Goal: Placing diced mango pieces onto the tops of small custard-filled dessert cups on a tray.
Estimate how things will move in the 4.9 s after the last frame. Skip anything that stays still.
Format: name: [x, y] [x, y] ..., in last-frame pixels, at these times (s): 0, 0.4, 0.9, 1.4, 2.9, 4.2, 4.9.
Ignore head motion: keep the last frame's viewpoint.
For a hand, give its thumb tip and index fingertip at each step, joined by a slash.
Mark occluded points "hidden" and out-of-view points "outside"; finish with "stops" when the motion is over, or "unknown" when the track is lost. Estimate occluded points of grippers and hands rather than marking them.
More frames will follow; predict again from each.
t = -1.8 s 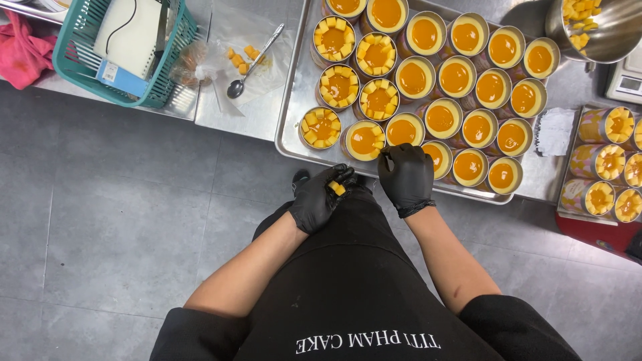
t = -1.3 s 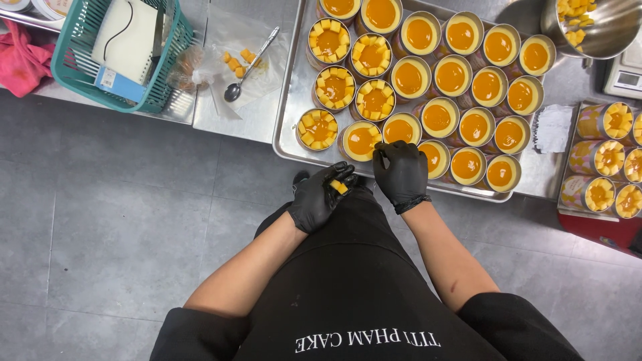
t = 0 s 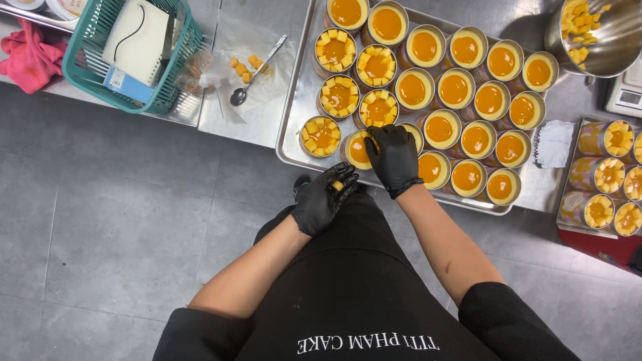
left hand: [326, 172]/[347, 164] [329, 172]/[345, 164] [326, 171]/[346, 163] [348, 194]/[350, 164] [318, 168]/[333, 161] [300, 194]/[301, 189] [326, 196]/[325, 191]
right hand: [366, 143]/[370, 130] [361, 142]/[362, 134] [366, 142]/[365, 133] [345, 192]/[344, 178] [375, 140]/[374, 133] [515, 37]/[545, 19] [502, 56]/[503, 48]

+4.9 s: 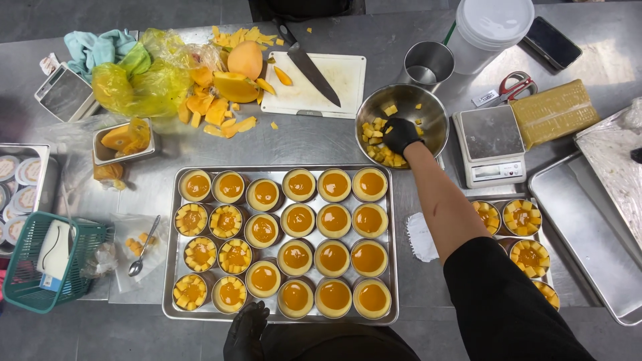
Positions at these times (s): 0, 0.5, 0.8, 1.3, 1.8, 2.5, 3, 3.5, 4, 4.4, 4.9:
handful of diced mango: [388, 129] [409, 136] [419, 116] [429, 114] [405, 131] [223, 279] [193, 303] [198, 323] [220, 314] [220, 311] [222, 309]
yellow mango cube: hidden hidden hidden hidden hidden hidden hidden hidden [238, 286] [247, 272] hidden
left hand: [246, 315]/[252, 307] [281, 288]/[290, 279] [295, 271]/[309, 264] [299, 260]/[312, 249] [292, 240]/[305, 224] [208, 267]/[219, 252] [180, 287]/[184, 276] [189, 304]/[198, 296] [211, 299]/[219, 289] stops
right hand: [385, 133]/[384, 126] [405, 118]/[401, 119] [419, 102]/[416, 104] [423, 103]/[423, 108] [403, 115]/[395, 120] [206, 286]/[197, 272] [187, 310]/[173, 290] [186, 343]/[178, 322] [237, 293]/[237, 278] [250, 277]/[244, 264] [252, 273]/[251, 262]

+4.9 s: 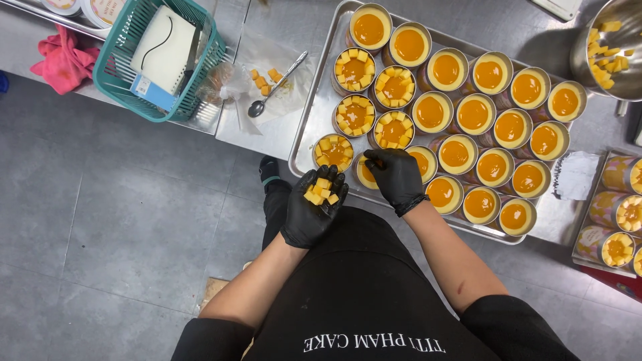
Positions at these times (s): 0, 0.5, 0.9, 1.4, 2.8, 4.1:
right hand: [368, 164]/[368, 152] [372, 157]/[375, 151] [336, 198]/[335, 183] [338, 203]/[335, 185] [353, 191]/[354, 175] [331, 216]/[332, 202]

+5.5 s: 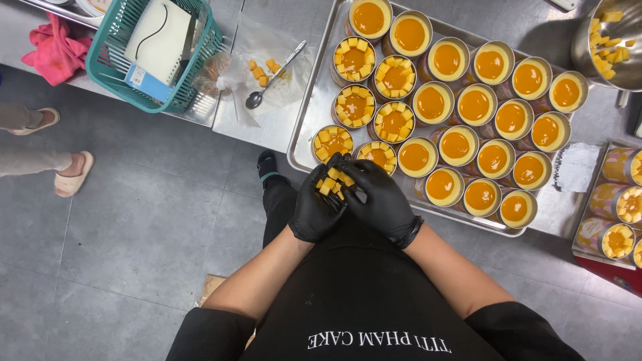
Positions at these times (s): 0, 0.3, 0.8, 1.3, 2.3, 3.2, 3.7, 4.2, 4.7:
handful of diced mango: [333, 183] [330, 189] [330, 189] [328, 188] [327, 185] [310, 185] [310, 188] [318, 194] [318, 196]
left hand: [322, 167]/[340, 155] [325, 173]/[340, 172] [322, 171]/[339, 164] [319, 172]/[336, 163] [319, 170]/[334, 159] [296, 171]/[308, 167] [298, 170]/[318, 166] [309, 179]/[319, 175] [311, 180]/[322, 175]
right hand: [346, 186]/[344, 163] [340, 195]/[329, 172] [373, 172]/[373, 155] [372, 179]/[367, 164] [338, 203]/[344, 189] [325, 202]/[334, 198] [326, 199]/[335, 193] [385, 199]/[373, 183] [385, 191]/[378, 181]

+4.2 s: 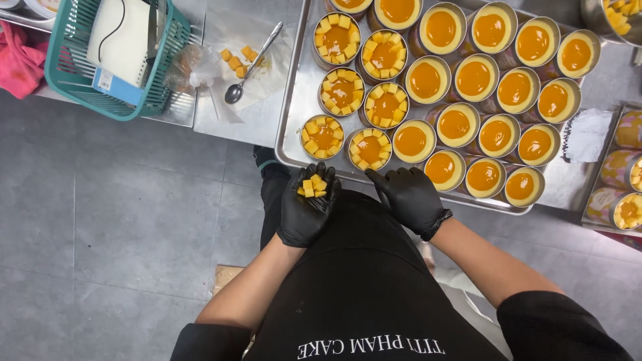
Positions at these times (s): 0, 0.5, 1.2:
handful of diced mango: [313, 187] [313, 188] [328, 193]
left hand: [302, 172]/[313, 166] [304, 172]/[316, 167] [321, 174]/[342, 168]
right hand: [382, 188]/[368, 171] [382, 179]/[374, 169] [348, 203]/[330, 182]

